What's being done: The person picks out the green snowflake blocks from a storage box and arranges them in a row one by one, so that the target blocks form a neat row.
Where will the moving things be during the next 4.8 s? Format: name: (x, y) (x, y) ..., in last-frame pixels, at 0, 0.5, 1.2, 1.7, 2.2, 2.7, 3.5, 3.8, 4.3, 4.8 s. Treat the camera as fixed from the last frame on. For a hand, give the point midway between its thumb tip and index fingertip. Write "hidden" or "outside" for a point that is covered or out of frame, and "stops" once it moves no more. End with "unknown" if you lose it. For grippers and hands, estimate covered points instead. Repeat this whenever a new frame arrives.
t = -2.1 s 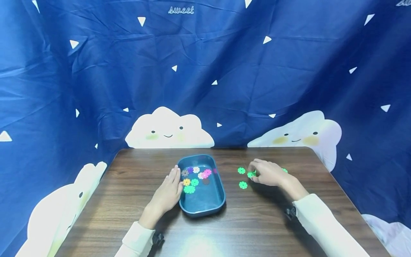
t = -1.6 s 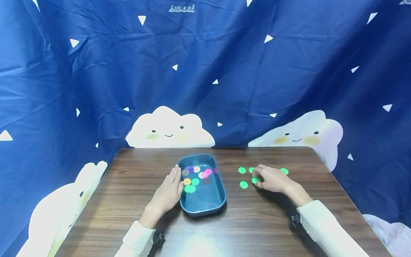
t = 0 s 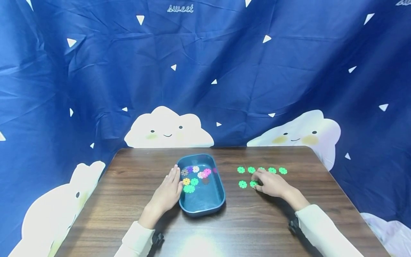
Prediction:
right hand: (258, 185) (255, 181) (224, 171) (207, 170) (195, 173) (198, 180) stops

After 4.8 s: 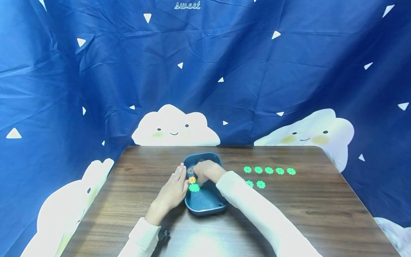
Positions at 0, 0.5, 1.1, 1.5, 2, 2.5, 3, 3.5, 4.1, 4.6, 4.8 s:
green snowflake block: hidden hidden (203, 175) (210, 172) (225, 169) (240, 169) (252, 173) (266, 175) (275, 180) (274, 183) (273, 184)
right hand: (203, 180) (203, 180) (206, 175) (215, 173) (229, 169) (246, 170) (259, 174) (272, 177) (281, 180) (279, 183) (278, 183)

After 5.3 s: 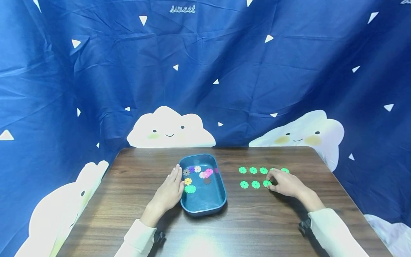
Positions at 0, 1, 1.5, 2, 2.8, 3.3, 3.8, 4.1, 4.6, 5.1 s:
right hand: (272, 183) (246, 171) (219, 171) (201, 177) (195, 185) (194, 189) (193, 186) (194, 185) (195, 184) (195, 179)

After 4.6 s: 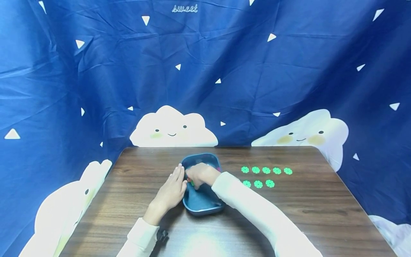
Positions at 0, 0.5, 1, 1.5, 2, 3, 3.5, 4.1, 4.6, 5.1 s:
green snowflake block: (192, 183) (194, 181) (196, 177) (207, 173) (222, 167) (262, 163) (277, 168) (282, 176) (281, 182) (281, 183)
right hand: (197, 184) (197, 178) (201, 176) (211, 173) (227, 168) (266, 164) (281, 168) (286, 177) (284, 182) (284, 183)

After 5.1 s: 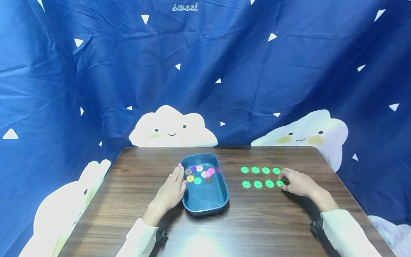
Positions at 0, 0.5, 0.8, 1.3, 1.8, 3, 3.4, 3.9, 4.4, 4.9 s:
right hand: (284, 183) (284, 183) (284, 177) (262, 168) (235, 163) (200, 172) (201, 176) (201, 182) stops

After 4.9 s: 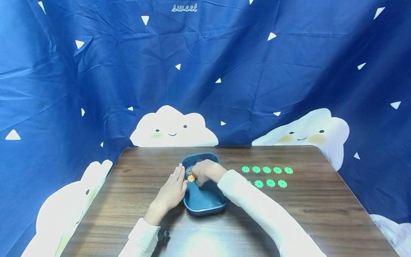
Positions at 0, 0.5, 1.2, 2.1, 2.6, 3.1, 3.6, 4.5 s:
green snowflake block: (196, 181) (198, 178) (216, 168) (256, 168) (276, 171) (289, 174) (295, 177) (293, 182)
right hand: (203, 182) (204, 178) (220, 168) (260, 168) (280, 172) (293, 175) (298, 177) (297, 183)

